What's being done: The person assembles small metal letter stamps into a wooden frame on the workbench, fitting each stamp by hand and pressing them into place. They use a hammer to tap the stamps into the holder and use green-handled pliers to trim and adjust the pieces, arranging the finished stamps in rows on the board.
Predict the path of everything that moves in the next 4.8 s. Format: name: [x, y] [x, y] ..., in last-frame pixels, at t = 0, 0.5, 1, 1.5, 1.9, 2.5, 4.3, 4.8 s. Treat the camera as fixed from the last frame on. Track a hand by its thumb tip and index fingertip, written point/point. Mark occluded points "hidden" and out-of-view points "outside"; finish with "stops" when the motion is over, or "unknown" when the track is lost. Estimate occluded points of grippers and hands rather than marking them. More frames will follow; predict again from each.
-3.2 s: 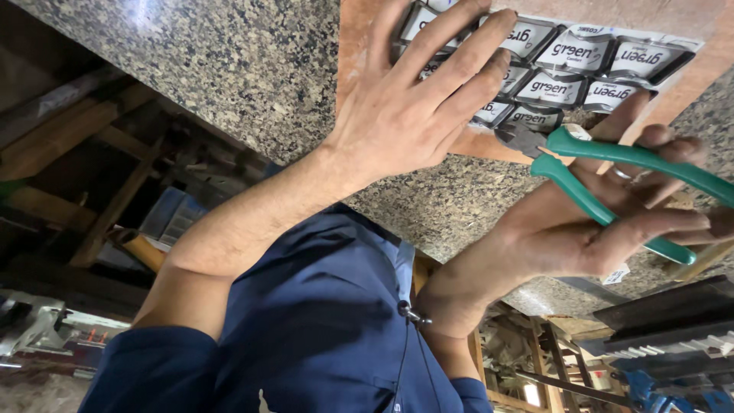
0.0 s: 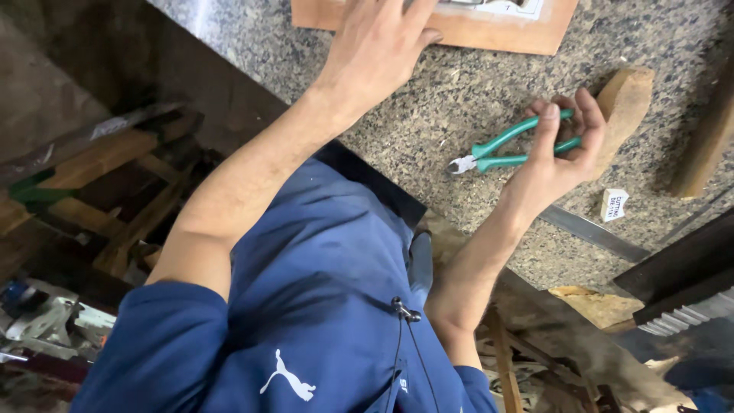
green-handled cutting pliers: [513, 147] [515, 135] [510, 137] [504, 139] [502, 137] [501, 138] [538, 189] [608, 50]
wooden die board with metal stamps: [442, 9] outside outside outside outside outside hidden outside
left hand: [435, 36]/outside [471, 20]/outside [490, 30]/outside [449, 16]/outside [445, 6]/outside outside unknown
right hand: [553, 106]/[579, 93] [508, 113]/[548, 98] [503, 115]/[540, 104] [496, 120]/[528, 109] [495, 119]/[526, 108] [494, 117]/[526, 106] [624, 190]/[622, 164] [733, 68]/outside

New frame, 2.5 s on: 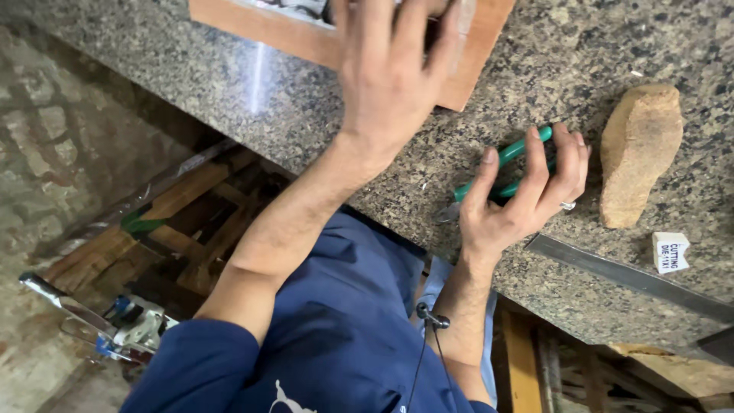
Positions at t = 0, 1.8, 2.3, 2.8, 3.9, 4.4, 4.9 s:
green-handled cutting pliers: [502, 173] [547, 241] [561, 90] outside [540, 23] outside outside
wooden die board with metal stamps: [344, 21] hidden outside outside stops
right hand: [492, 149]/[531, 132] [662, 253]/[663, 211] outside outside [656, 59]/outside outside outside

